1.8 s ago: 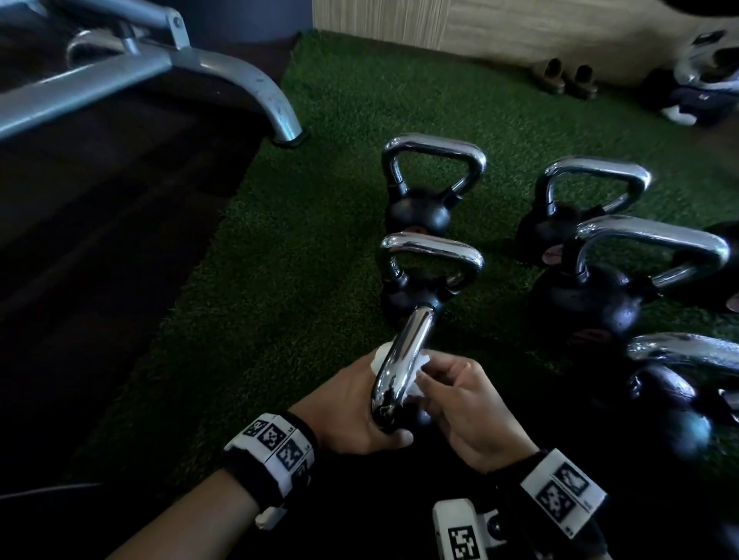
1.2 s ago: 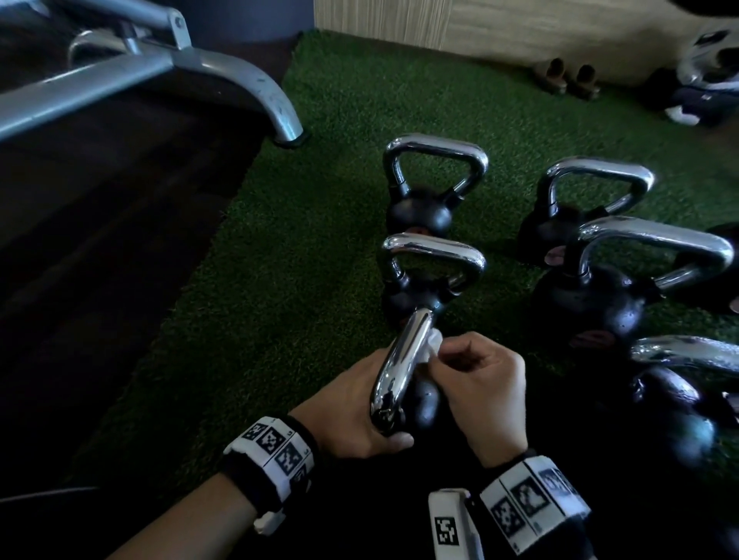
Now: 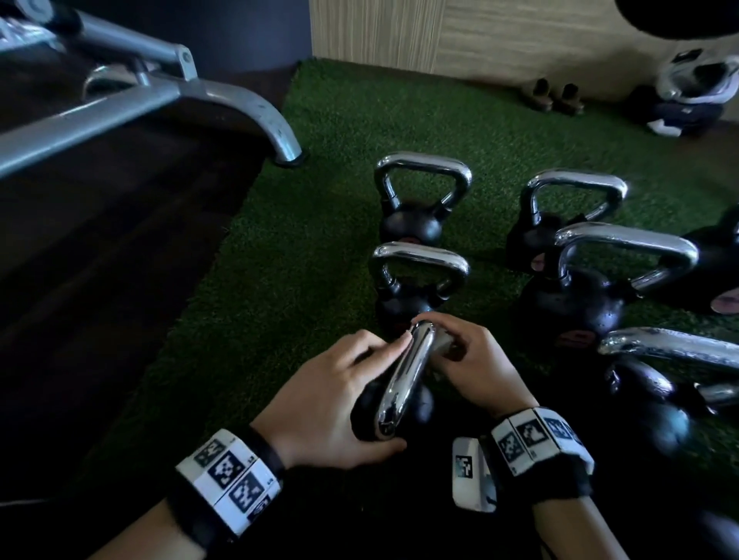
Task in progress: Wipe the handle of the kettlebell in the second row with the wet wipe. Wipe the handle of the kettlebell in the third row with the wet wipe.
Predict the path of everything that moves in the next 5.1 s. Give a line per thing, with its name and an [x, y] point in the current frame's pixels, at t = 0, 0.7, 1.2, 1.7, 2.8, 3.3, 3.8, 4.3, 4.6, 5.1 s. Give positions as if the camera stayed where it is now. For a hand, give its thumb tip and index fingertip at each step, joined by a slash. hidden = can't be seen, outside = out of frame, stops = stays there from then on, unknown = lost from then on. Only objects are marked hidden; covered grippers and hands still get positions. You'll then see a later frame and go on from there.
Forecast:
white wet wipe: [440, 342] [481, 397] [486, 254] [435, 250] [470, 294] [483, 247] [439, 223] [429, 249] [420, 244] [384, 249]
black kettlebell with chrome handle: [412, 290] [412, 290] [417, 282] [415, 273] [423, 269] [426, 250] [426, 250] [429, 294] [420, 293] [420, 294]
left hand: [405, 447]/[405, 328] [357, 387]/[376, 335] [400, 312]/[386, 280] [420, 317]/[410, 288] [416, 319]/[411, 290] [354, 260]/[373, 242] [437, 201]/[441, 209] [434, 255]/[437, 233] [415, 255]/[423, 234] [377, 261]/[379, 242]
right hand: [416, 356]/[410, 322] [449, 407]/[456, 369] [479, 263]/[487, 229] [435, 250]/[430, 236] [462, 298]/[463, 283] [482, 258]/[490, 240] [442, 218]/[445, 206] [436, 306]/[445, 288] [429, 300]/[437, 285] [430, 305]/[440, 289]

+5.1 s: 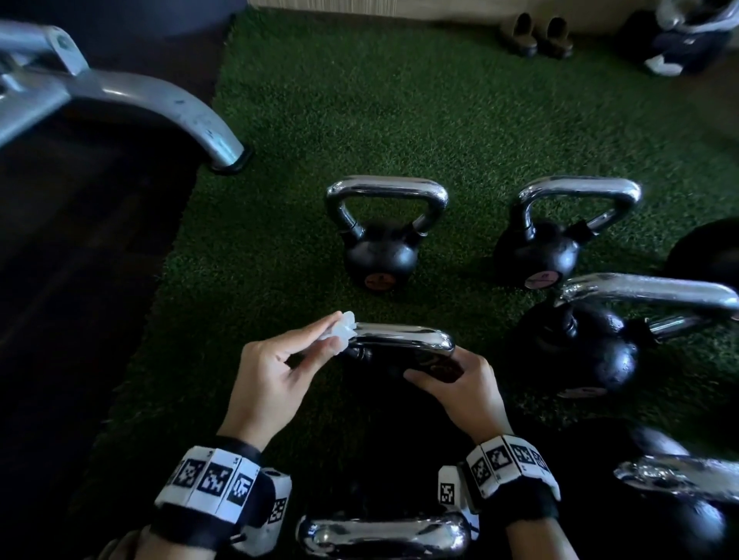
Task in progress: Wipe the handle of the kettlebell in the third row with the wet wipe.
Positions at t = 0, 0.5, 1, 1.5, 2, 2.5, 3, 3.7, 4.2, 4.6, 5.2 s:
white wet wipe: [342, 329] [343, 354] [359, 334] [376, 312] [388, 307] [374, 373] [373, 388] [383, 312] [412, 308] [402, 298] [401, 279]
black kettlebell with chrome handle: [395, 363] [395, 360] [384, 348] [386, 346] [390, 348] [393, 348] [386, 348] [383, 360] [390, 350] [386, 347] [383, 340]
left hand: [334, 349]/[335, 319] [341, 363]/[339, 342] [375, 311]/[382, 304] [386, 298]/[392, 285] [382, 304]/[387, 289] [377, 374]/[381, 359] [378, 395]/[380, 374] [365, 290]/[383, 299] [413, 417]/[381, 320] [406, 386]/[383, 312] [400, 385]/[389, 308]
right hand: [408, 376]/[418, 360] [410, 376]/[420, 360] [407, 370]/[401, 356] [383, 358]/[390, 324] [386, 357]/[392, 327] [387, 359]/[394, 332] [385, 360]/[390, 329] [377, 321]/[383, 288] [411, 312]/[413, 294] [398, 295]/[398, 283] [408, 287]/[399, 267]

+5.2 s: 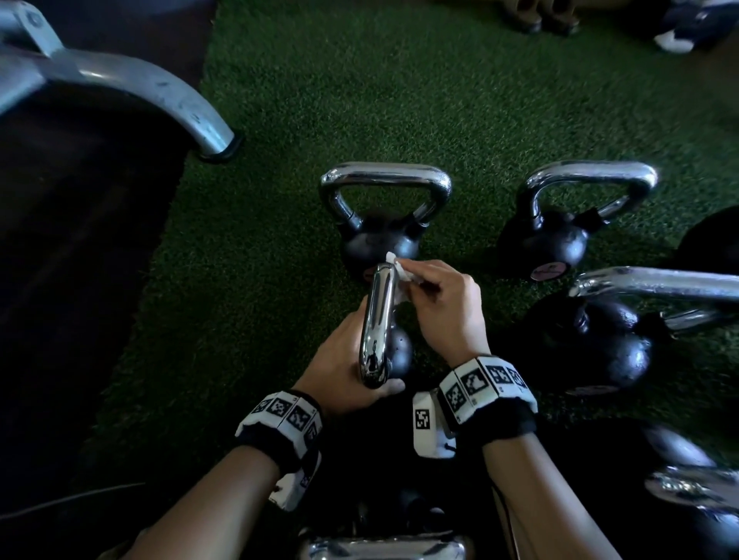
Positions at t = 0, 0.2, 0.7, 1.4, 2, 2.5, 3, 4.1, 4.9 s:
white wet wipe: [401, 275] [389, 290] [388, 310] [380, 354] [386, 327] [399, 307] [402, 311] [446, 329] [476, 212]
black kettlebell with chrome handle: [382, 338] [376, 334] [371, 326] [370, 330] [373, 334] [378, 340] [378, 341] [386, 347] [383, 346]
left hand: [401, 385]/[389, 305] [402, 383]/[384, 319] [397, 367]/[396, 314] [386, 384]/[379, 328] [395, 390]/[392, 335] [392, 391]/[394, 304] [395, 392]/[405, 299] [357, 354]/[394, 297] [301, 264]/[307, 258]
right hand: [408, 283]/[399, 262] [399, 304]/[388, 284] [379, 321]/[384, 303] [370, 354]/[367, 347] [373, 344]/[384, 317] [388, 311]/[416, 304] [390, 310]/[416, 308] [443, 338]/[422, 305] [461, 226]/[461, 195]

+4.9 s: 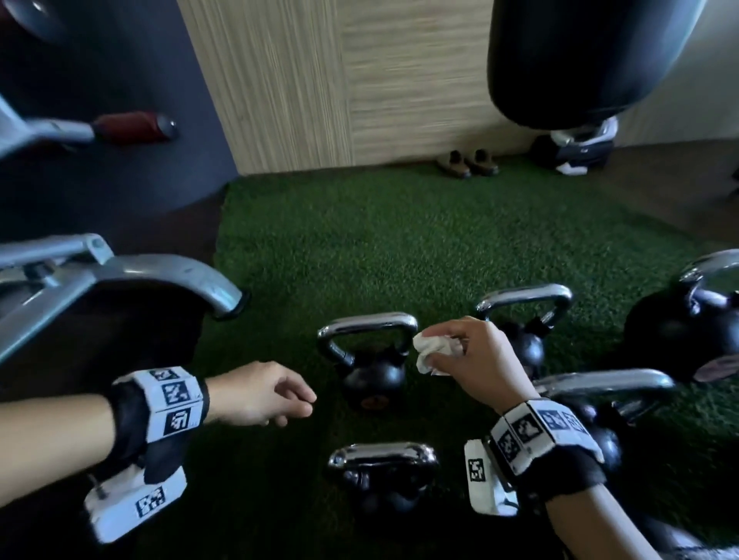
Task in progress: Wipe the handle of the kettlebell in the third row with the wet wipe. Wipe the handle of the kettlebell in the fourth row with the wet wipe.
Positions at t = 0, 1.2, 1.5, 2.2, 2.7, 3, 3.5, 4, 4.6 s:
white wet wipe: [434, 351] [381, 322] [401, 321] [416, 357] [410, 303] [349, 299] [350, 301] [361, 322] [322, 336]
black kettlebell with chrome handle: [372, 364] [363, 353] [361, 354] [363, 354] [348, 354] [348, 354] [348, 354] [374, 356] [368, 358]
left hand: [308, 412]/[312, 405] [363, 354]/[363, 342] [362, 354]/[362, 342] [362, 352]/[363, 342] [304, 324]/[309, 318] [323, 285]/[345, 290] [345, 299]/[345, 283] [361, 319]/[364, 318] [316, 345]/[314, 327]
right hand: [426, 363]/[421, 341] [378, 317]/[372, 309] [403, 311]/[396, 306] [423, 359]/[415, 351] [416, 298]/[411, 285] [363, 297]/[357, 286] [407, 301]/[399, 292] [388, 363]/[393, 347] [386, 360]/[392, 345]

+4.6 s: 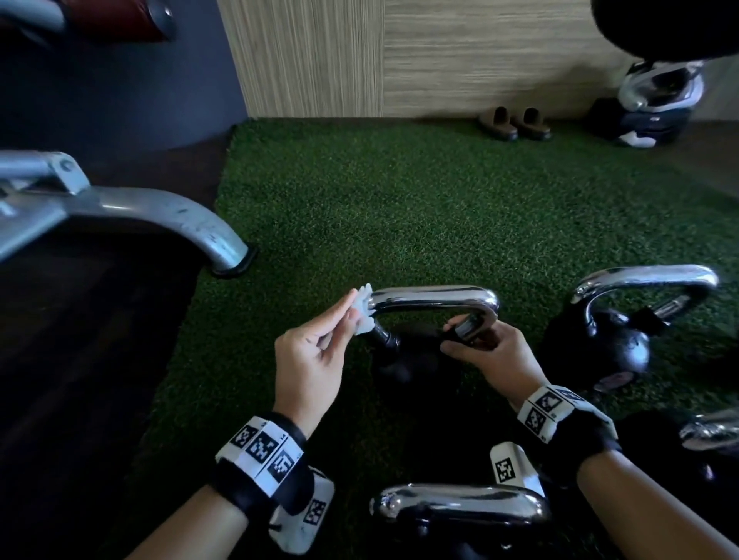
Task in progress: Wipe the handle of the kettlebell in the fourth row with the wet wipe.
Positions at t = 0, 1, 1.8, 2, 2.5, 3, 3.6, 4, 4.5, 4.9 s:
white wet wipe: [363, 309] hidden [419, 270] [418, 286] [417, 319] [414, 375] [394, 321] [419, 275] [457, 305] [445, 302]
black kettlebell with chrome handle: [420, 344] [429, 334] stops
left hand: [354, 321]/[352, 296] [417, 297]/[413, 285] [418, 268]/[418, 256] [417, 282]/[416, 264] [416, 316]/[414, 308] [416, 389]/[414, 371] [396, 326]/[388, 312] [408, 271]/[416, 270] [450, 429]/[420, 326] [449, 383]/[428, 322]
right hand: [442, 349]/[450, 329] [450, 389]/[445, 375] [426, 357]/[428, 334] [426, 357]/[425, 334] [423, 358]/[427, 347] [424, 360]/[425, 346] [452, 298]/[444, 279] [430, 293]/[423, 257] [456, 301]/[461, 291] [442, 291]/[444, 284]

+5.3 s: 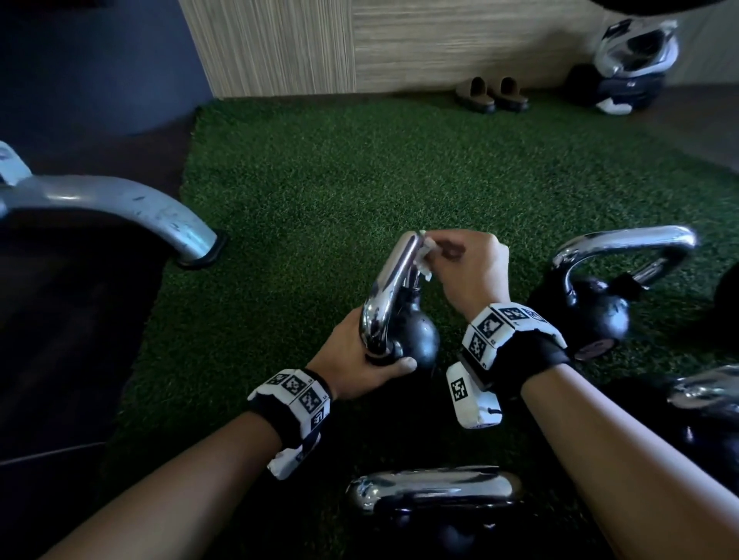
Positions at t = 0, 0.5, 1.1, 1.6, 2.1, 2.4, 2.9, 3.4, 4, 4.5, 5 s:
white wet wipe: [426, 256] [395, 237] [366, 289] [376, 307] [382, 337] [382, 341] [391, 312] [402, 296] [422, 277] [417, 299] [442, 252]
left hand: [415, 364]/[394, 312] [410, 342]/[405, 290] [401, 335]/[395, 317] [401, 342]/[395, 325] [400, 367]/[400, 341] [401, 377]/[394, 344] [403, 377]/[403, 321] [401, 377]/[401, 319] [401, 382]/[397, 324] [412, 379]/[391, 309] [393, 356]/[369, 364]
right hand: [427, 252]/[426, 236] [405, 244]/[396, 226] [372, 293]/[375, 280] [379, 311]/[374, 297] [375, 325]/[362, 327] [376, 336]/[369, 332] [391, 311]/[382, 292] [395, 302]/[423, 280] [419, 261]/[448, 264] [413, 294]/[435, 281] [431, 263]/[406, 244]

